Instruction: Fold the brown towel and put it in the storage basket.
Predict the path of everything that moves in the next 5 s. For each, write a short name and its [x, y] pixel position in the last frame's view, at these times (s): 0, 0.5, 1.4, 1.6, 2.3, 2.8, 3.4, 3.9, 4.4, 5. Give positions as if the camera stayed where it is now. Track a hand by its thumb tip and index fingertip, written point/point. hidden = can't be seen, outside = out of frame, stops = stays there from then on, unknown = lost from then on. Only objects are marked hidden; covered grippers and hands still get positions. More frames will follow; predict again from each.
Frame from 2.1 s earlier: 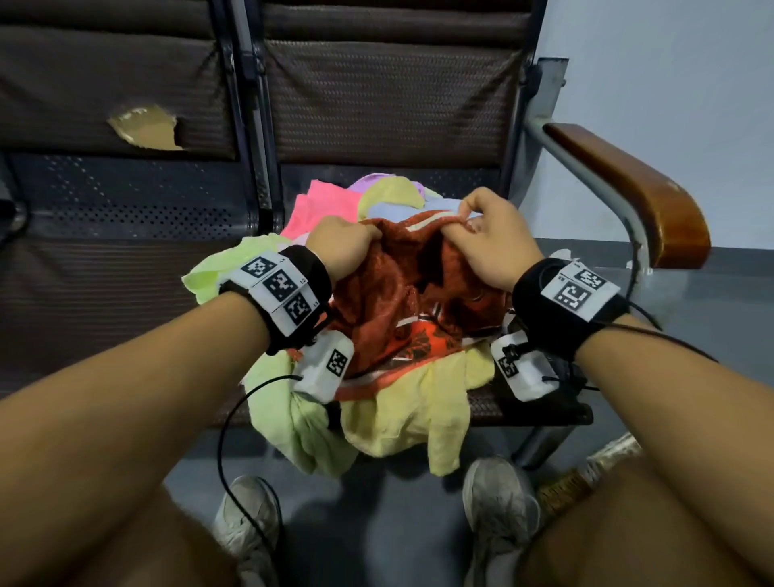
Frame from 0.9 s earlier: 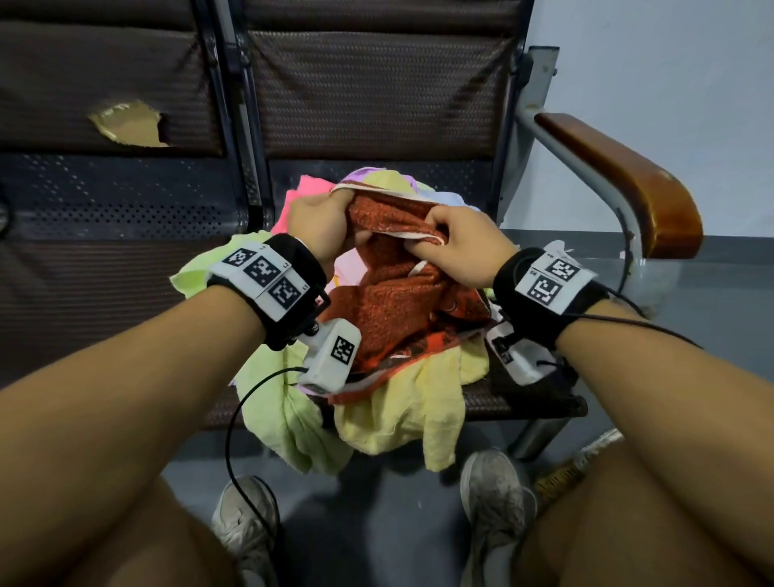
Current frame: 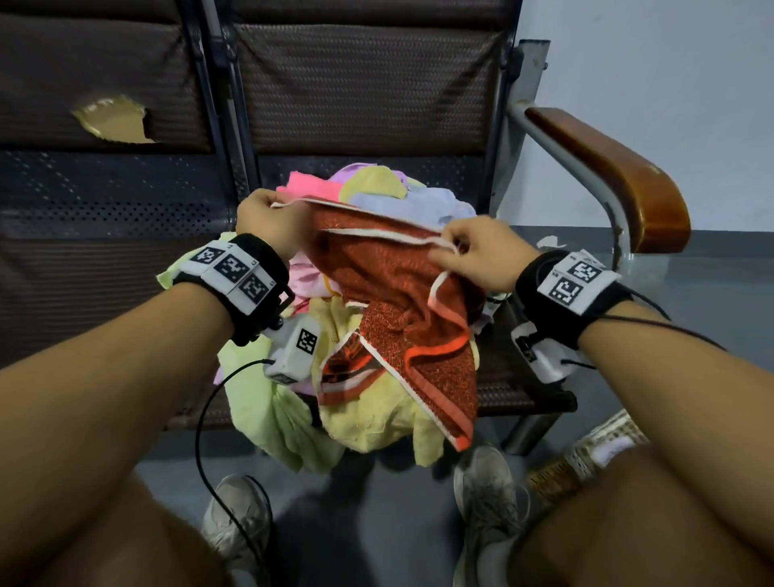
brown towel with white trim: [397, 297] [406, 304] [406, 173] [404, 148] [395, 211] [429, 218] [399, 288] [390, 296] [383, 290] [385, 315]
left hand: [305, 204]/[293, 204] [272, 215]/[283, 219] [261, 45]/[251, 31] outside/[231, 72] [409, 57]/[428, 103] [375, 55]/[376, 58] [347, 284]/[354, 283] [347, 255]/[348, 258] [372, 326]/[370, 304] [354, 285]/[329, 293]
right hand: [433, 253]/[446, 258] [476, 251]/[450, 255] [525, 16]/[536, 73] outside/[550, 58] [439, 84]/[446, 93] [456, 98]/[484, 97] [439, 291]/[444, 304] [429, 263]/[436, 267] [396, 329]/[398, 308] [410, 297]/[414, 312]

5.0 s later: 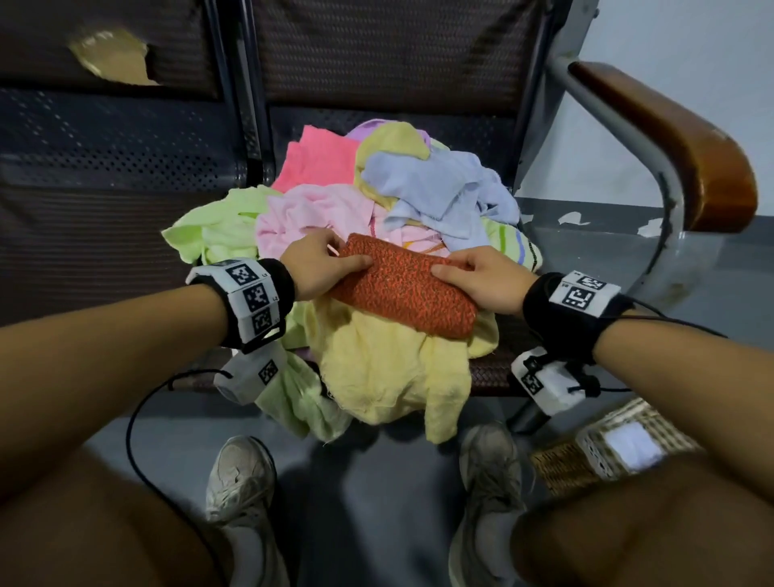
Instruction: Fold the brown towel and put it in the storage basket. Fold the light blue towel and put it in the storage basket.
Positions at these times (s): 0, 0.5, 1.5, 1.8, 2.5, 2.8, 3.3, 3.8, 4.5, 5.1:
brown towel with white trim: [405, 286] [418, 277] outside outside outside outside hidden hidden hidden hidden
light blue towel: [421, 190] [421, 190] [421, 190] [421, 190] [421, 190] [421, 190] [421, 190] [417, 185] [386, 240] [362, 258]
left hand: [371, 252]/[343, 259] [400, 228]/[369, 258] outside [763, 560]/[731, 539] [753, 534]/[727, 528] outside [447, 267]/[444, 268] [334, 273]/[333, 270] [374, 220]/[368, 212] [356, 218]/[352, 216]
right hand: [430, 267]/[433, 284] [442, 273]/[441, 267] outside outside [771, 541]/[758, 538] [765, 449]/[745, 456] [456, 256]/[445, 269] [418, 220]/[438, 177] [374, 208]/[371, 174] [363, 212]/[355, 193]

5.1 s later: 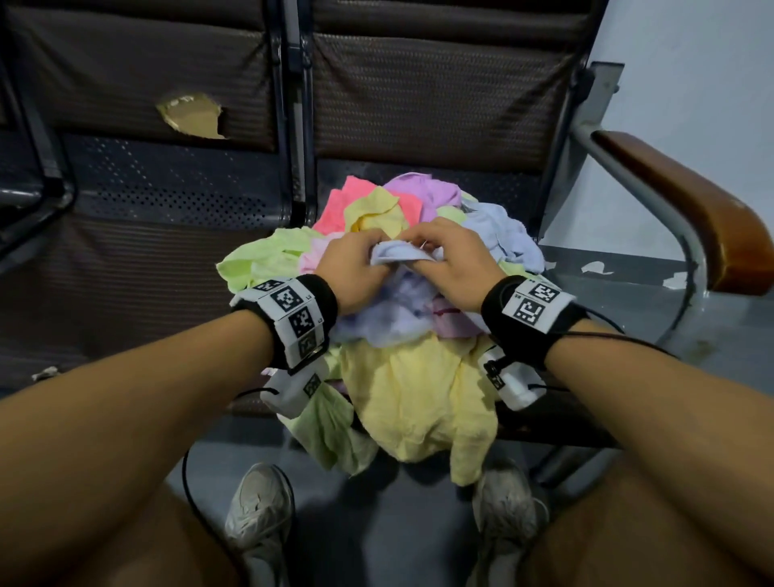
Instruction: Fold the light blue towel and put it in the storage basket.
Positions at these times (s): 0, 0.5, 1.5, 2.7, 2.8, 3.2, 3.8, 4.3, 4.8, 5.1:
light blue towel: [393, 297] [396, 286] [408, 273] [429, 281] [430, 281] [432, 280] [432, 282] [431, 228] [448, 230] [447, 257]
left hand: [397, 263]/[392, 260] [354, 230]/[361, 252] [348, 204]/[371, 191] [343, 227]/[358, 219] [338, 231]/[357, 226] [334, 226]/[353, 210] [341, 242]/[344, 228] [311, 134]/[324, 134] [307, 40]/[312, 76] [458, 60]/[460, 89]
right hand: [404, 258]/[397, 241] [441, 241]/[438, 231] [453, 229]/[450, 253] [524, 257]/[533, 281] [524, 255]/[510, 269] [527, 264]/[528, 286] [560, 267]/[532, 273] [591, 152]/[595, 188] [628, 78]/[614, 103] [537, 112]/[518, 133]

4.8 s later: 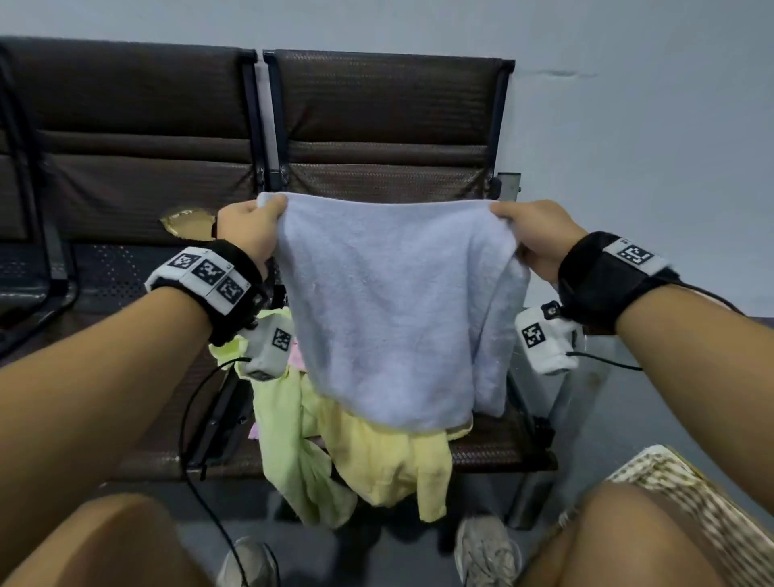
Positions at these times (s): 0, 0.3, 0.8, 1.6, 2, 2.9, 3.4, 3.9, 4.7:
light blue towel: [399, 303] [399, 323] [396, 325] [402, 239] [391, 302] [388, 356] [385, 351] [385, 377] [404, 359]
left hand: [285, 194]/[289, 213] [380, 205]/[381, 224] [377, 223]/[390, 233] [373, 162]/[365, 155] [348, 296]/[357, 289] [354, 318]/[342, 306] [351, 380]/[357, 363] [344, 353]/[334, 368] [398, 311]/[393, 308]
right hand: [486, 208]/[485, 219] [432, 232]/[426, 241] [423, 238]/[421, 255] [458, 170]/[458, 187] [432, 283]/[445, 299] [416, 317]/[424, 308] [418, 381]/[411, 361] [417, 351]/[423, 366] [397, 333]/[402, 328]

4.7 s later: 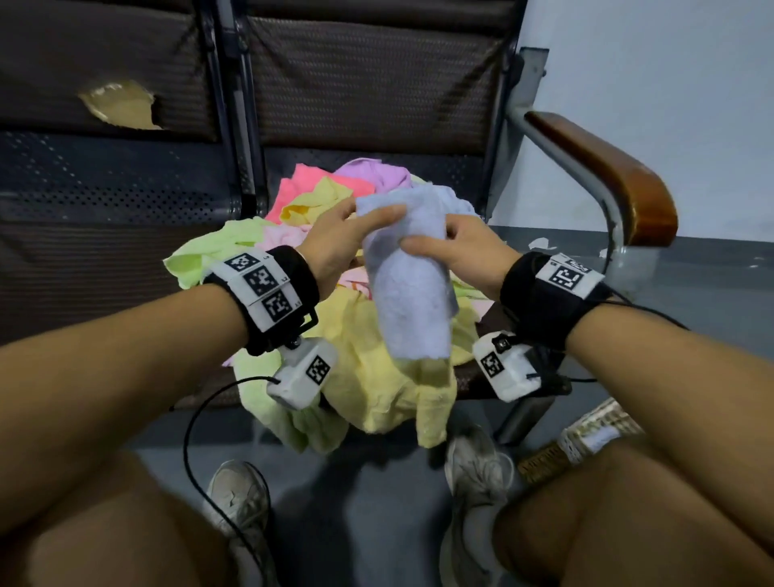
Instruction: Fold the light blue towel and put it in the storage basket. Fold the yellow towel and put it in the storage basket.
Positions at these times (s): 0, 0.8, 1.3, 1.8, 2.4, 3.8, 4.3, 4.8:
light blue towel: [409, 274] [700, 439] [608, 461] [632, 459] [632, 459] hidden hidden hidden
yellow towel: [381, 381] [381, 381] [381, 381] [381, 381] [381, 381] [382, 313] [391, 333] [403, 305]
left hand: [404, 211]/[394, 210] [692, 459]/[669, 439] unknown
right hand: [400, 241]/[405, 237] [733, 422]/[725, 423] [622, 455]/[613, 461] [660, 427]/[651, 435] [448, 267]/[438, 275] [428, 197]/[408, 190] [416, 199]/[411, 206] [455, 194]/[433, 200]

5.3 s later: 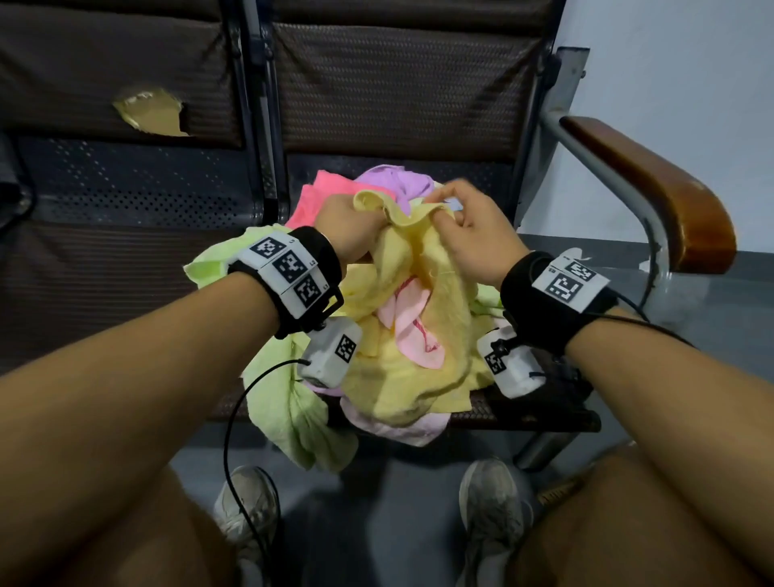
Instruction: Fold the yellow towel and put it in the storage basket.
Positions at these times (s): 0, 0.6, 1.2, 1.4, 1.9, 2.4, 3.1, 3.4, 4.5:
yellow towel: [417, 315] [412, 317] [396, 313] [398, 309] [392, 315] [409, 255] [432, 141] [426, 158] [441, 196]
left hand: [389, 214]/[392, 217] [394, 194]/[398, 193] [320, 185]/[342, 192] [339, 208]/[347, 202] [305, 188]/[320, 196] [317, 150]/[322, 140] outside [315, 9]/[314, 9] [401, 96]/[421, 86]
right hand: [437, 205]/[434, 216] [399, 247]/[412, 267] [431, 288]/[454, 299] [456, 253]/[471, 271] [451, 300]/[476, 313] [478, 200]/[495, 197] [590, 13]/[546, 28] outside/[588, 40] [465, 82]/[420, 61]

